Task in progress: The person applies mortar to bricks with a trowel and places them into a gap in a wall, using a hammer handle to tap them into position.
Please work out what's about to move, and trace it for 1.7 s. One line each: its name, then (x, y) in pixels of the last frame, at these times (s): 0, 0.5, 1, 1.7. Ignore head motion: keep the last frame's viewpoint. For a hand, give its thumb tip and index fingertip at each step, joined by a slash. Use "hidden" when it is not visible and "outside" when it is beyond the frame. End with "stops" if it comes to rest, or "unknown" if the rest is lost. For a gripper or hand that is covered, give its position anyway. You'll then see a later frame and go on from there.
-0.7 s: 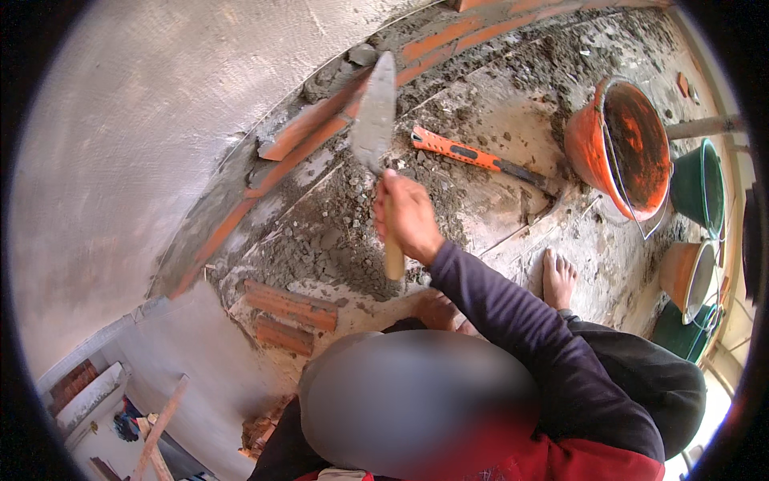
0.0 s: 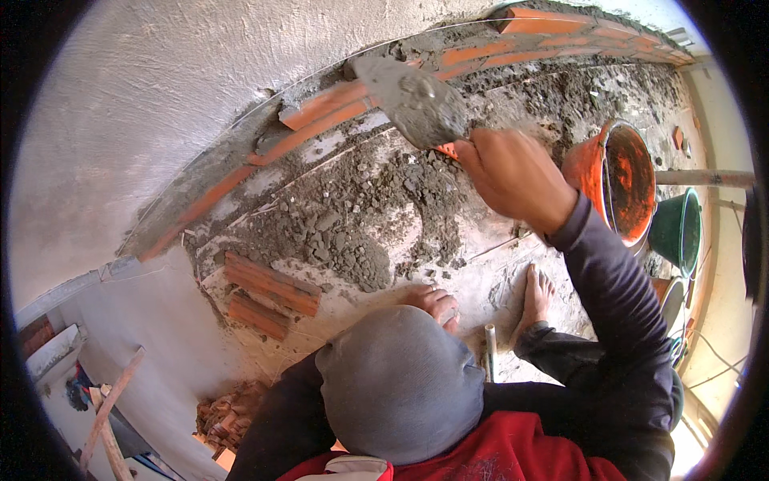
steel trowel with wooden handle: (423, 108) (482, 83) (514, 77) (472, 106)
right hand: (463, 148)/(481, 164) (526, 120)/(532, 125) (552, 114)/(554, 115) (479, 139)/(471, 162)

